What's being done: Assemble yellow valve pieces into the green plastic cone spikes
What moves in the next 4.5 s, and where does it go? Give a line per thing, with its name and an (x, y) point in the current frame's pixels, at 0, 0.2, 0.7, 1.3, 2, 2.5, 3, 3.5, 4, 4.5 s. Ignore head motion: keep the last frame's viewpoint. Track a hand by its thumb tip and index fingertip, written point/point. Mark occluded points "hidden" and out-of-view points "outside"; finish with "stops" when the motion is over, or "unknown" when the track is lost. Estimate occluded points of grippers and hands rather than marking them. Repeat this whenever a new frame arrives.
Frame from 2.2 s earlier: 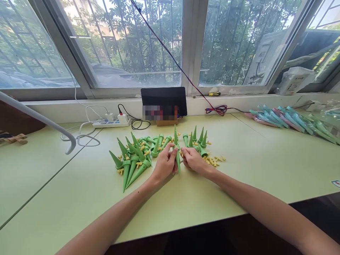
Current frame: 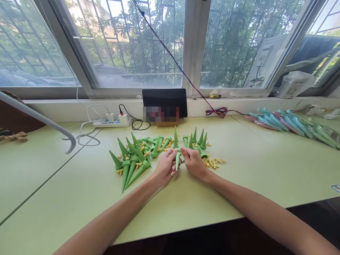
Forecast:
left hand: (180, 148)/(178, 154) (181, 149)/(177, 153) (182, 154)/(181, 153) (184, 151)/(179, 154) (184, 151)/(179, 153) (181, 149)/(180, 152) (181, 148)/(179, 155) (181, 148)/(179, 157) (181, 148)/(179, 156) (180, 148)/(181, 146)
right hand: (181, 148)/(184, 160) (181, 147)/(186, 159) (180, 146)/(188, 158) (180, 147)/(187, 160) (181, 147)/(187, 160) (179, 147)/(183, 162) (175, 155)/(182, 162) (176, 157)/(184, 163) stops

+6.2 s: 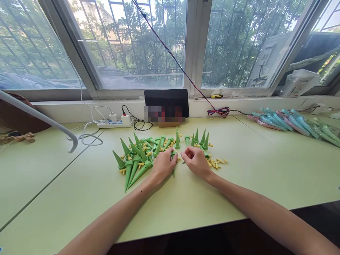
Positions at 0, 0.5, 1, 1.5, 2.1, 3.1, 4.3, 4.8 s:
left hand: (177, 154)/(175, 153) (170, 150)/(172, 148) (167, 155)/(172, 146) (167, 155)/(174, 146) (168, 155)/(175, 147) (168, 151)/(175, 147) (176, 150)/(179, 147) (173, 149)/(178, 145)

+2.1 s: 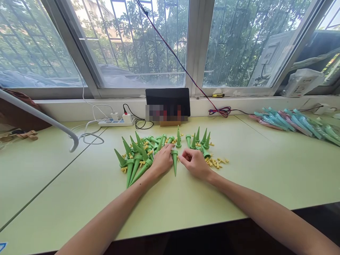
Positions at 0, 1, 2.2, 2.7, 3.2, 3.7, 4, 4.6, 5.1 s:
left hand: (169, 154)/(176, 146) (169, 150)/(176, 146) (177, 149)/(180, 146) (174, 148)/(179, 144) (177, 153)/(180, 151) (176, 149)/(180, 147) stops
right hand: (179, 157)/(186, 162) (180, 156)/(185, 162) (184, 146)/(186, 150) (184, 146)/(186, 149) (185, 146)/(186, 149) (185, 151)/(186, 154) (183, 152)/(184, 155) (180, 152)/(181, 154) (179, 154)/(180, 155)

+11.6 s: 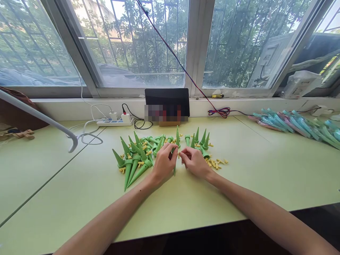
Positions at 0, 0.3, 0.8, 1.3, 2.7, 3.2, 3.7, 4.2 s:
left hand: (177, 149)/(179, 150) (178, 149)/(179, 150) (177, 149)/(179, 150) (177, 149)/(178, 150) (179, 154)/(181, 148) stops

